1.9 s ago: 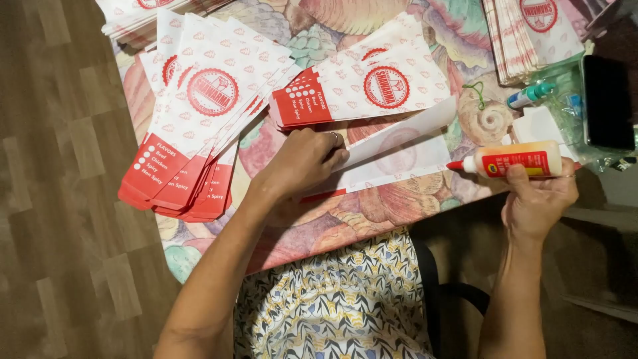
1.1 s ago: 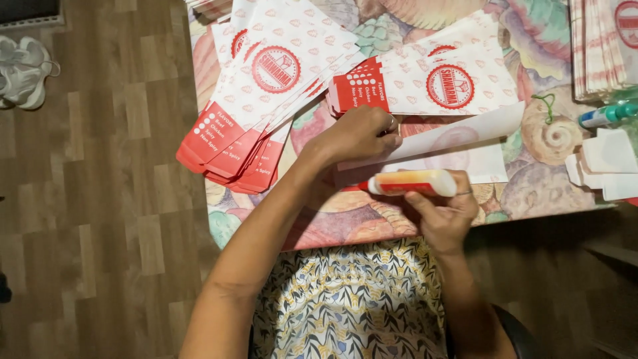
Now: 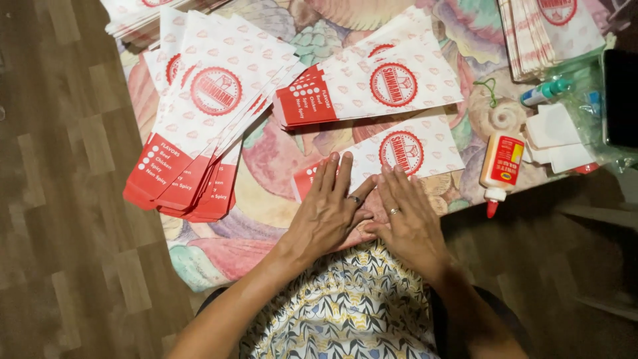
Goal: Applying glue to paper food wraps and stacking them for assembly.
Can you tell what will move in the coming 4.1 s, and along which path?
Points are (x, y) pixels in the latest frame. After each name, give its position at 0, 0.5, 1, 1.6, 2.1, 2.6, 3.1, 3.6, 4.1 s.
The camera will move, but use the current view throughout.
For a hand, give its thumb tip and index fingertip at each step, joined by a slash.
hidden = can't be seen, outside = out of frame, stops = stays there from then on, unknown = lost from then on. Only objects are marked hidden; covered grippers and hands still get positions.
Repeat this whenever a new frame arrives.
red and white shawarma wrapper: (381, 160) (380, 161) (377, 158) (374, 158) (378, 155) (362, 91) (369, 126) stops
red and white shawarma wrapper: hidden hidden hidden hidden hidden (189, 103) (374, 158) stops
left hand: (375, 215)/(377, 176) (348, 223)/(316, 177) (373, 228)/(361, 178) (338, 191)/(283, 152) (360, 163)/(338, 158) (149, 128)/(131, 87) (312, 169)/(299, 154) (353, 193)/(347, 178) (354, 195)/(347, 187)
right hand: (361, 229)/(378, 178) (417, 192)/(442, 163) (411, 151)/(430, 109) (403, 147)/(431, 108) (432, 116)/(469, 97) (401, 113)/(387, 99) (425, 223)/(442, 194) unknown

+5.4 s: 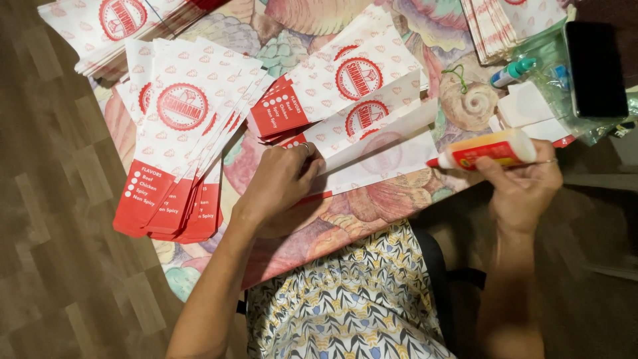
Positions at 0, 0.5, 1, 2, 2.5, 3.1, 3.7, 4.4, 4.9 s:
white glue bottle with red cap: (486, 153) (446, 165) (335, 186) (502, 140) (478, 141) stops
red and white shawarma wrapper: (367, 165) (359, 165) (360, 153) (356, 160) (354, 162) stops
left hand: (318, 160)/(312, 168) (314, 156)/(307, 165) (319, 154)/(316, 159) (326, 173)/(316, 184) (334, 191)/(328, 195) (321, 198)/(322, 198) (324, 196)/(325, 191) (330, 197)/(329, 193) (326, 177)/(317, 161)
right hand: (478, 155)/(510, 145) (443, 168)/(471, 159) (332, 197)/(353, 176) (507, 134)/(525, 130) (434, 163)/(430, 158) (413, 169)/(410, 170) (414, 169)/(409, 169) (364, 176)/(358, 147) (375, 163)/(378, 124)

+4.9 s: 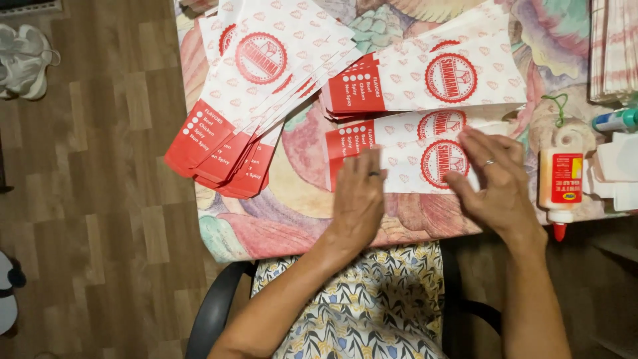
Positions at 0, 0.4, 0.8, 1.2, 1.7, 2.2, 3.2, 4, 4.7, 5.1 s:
white glue bottle with red cap: (561, 184) (561, 184) (561, 184) (561, 184) (561, 184) (561, 184) (555, 190) (502, 186) (576, 198) (464, 180)
red and white shawarma wrapper: (421, 167) (419, 165) (424, 163) (423, 166) (421, 166) (418, 134) (427, 81) stops
red and white shawarma wrapper: hidden hidden hidden hidden hidden (197, 33) (424, 150) (422, 155) (425, 155) (432, 149)
left hand: (382, 173)/(378, 154) (312, 201)/(323, 162) (385, 180)/(371, 149) (384, 183)/(369, 152) (375, 185)/(364, 165) (193, 110)/(187, 64) (380, 173)/(377, 165) (358, 152)/(365, 145) (373, 140)/(363, 140) (375, 129)/(367, 132)
right hand: (443, 175)/(459, 134) (475, 141)/(500, 120) (434, 161)/(444, 135) (392, 210)/(419, 165) (486, 200)/(512, 167) (483, 140)/(501, 119) (539, 191)/(566, 185) (485, 192)/(520, 185) (570, 198)/(602, 198) (457, 184)/(488, 176)

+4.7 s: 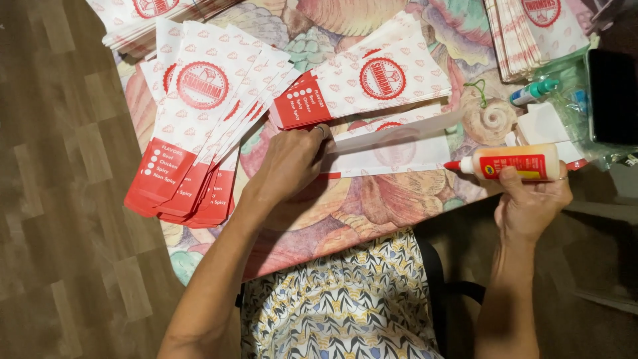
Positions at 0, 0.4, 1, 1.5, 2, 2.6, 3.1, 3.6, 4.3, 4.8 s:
white glue bottle with red cap: (509, 164) (416, 164) (414, 153) (495, 150) (490, 157) stops
left hand: (328, 144)/(320, 146) (328, 134)/(321, 138) (336, 157)/(328, 150) (326, 176)/(325, 166) (317, 177)/(321, 177) (318, 176)/(321, 177) (318, 175)/(320, 177) (334, 185)/(340, 175) stops
right hand: (506, 165)/(531, 160) (411, 171)/(435, 158) (407, 160)/(431, 146) (473, 151)/(478, 138) (423, 167)/(418, 168) (422, 166)/(419, 168) (420, 166)/(417, 168) (410, 178)/(407, 170) (411, 160)/(407, 159) (421, 165)/(420, 164)

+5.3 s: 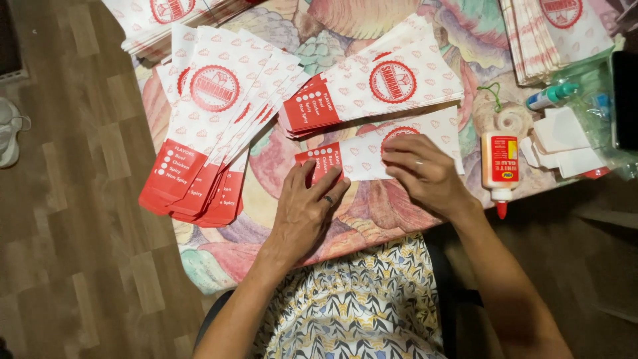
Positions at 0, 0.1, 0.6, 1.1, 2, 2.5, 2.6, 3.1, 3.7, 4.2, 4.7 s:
white glue bottle with red cap: (500, 166) (500, 166) (500, 166) (500, 166) (500, 166) (500, 166) (500, 166) (498, 163) (555, 188) (541, 191) (539, 198)
red and white shawarma wrapper: (380, 154) (377, 155) (383, 151) (379, 154) (382, 155) (368, 86) (371, 97) (369, 137) stops
red and white shawarma wrapper: hidden hidden hidden hidden hidden (157, 43) (192, 89) (377, 161) (382, 161) stops
left hand: (341, 193)/(348, 180) (340, 192)/(347, 181) (385, 160)/(375, 142) (291, 194)/(287, 155) (342, 180)/(328, 156) (155, 156)/(152, 122) (185, 164)/(178, 133) (349, 195)/(342, 177) (343, 192)/(344, 191) (339, 185)/(333, 192) (352, 182)/(338, 187)
right hand: (388, 164)/(384, 157) (382, 168)/(377, 147) (386, 174)/(390, 132) (417, 128)/(454, 97) (435, 162)/(453, 138) (384, 113)/(375, 90) (390, 118)/(380, 106) (484, 170)/(513, 153) (549, 188)/(575, 170) (547, 193)/(570, 184) (535, 199)/(568, 199)

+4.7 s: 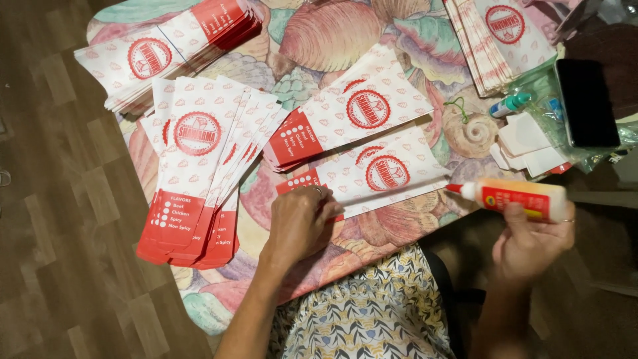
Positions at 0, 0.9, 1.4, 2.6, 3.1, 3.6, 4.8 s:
white glue bottle with red cap: (513, 198) (506, 190) (462, 193) (500, 188) (479, 182) (481, 165) (475, 168)
left hand: (342, 205)/(329, 211) (331, 196)/(321, 203) (332, 192)/(319, 201) (327, 194)/(320, 205) (330, 196)/(322, 206) (335, 211)/(330, 211) (337, 218)/(339, 221)
right hand: (510, 200)/(539, 197) (512, 189)/(529, 193) (464, 194)/(486, 185) (503, 185)/(520, 171) (488, 177)/(503, 171) (490, 151)/(497, 146) (408, 192)/(402, 195)

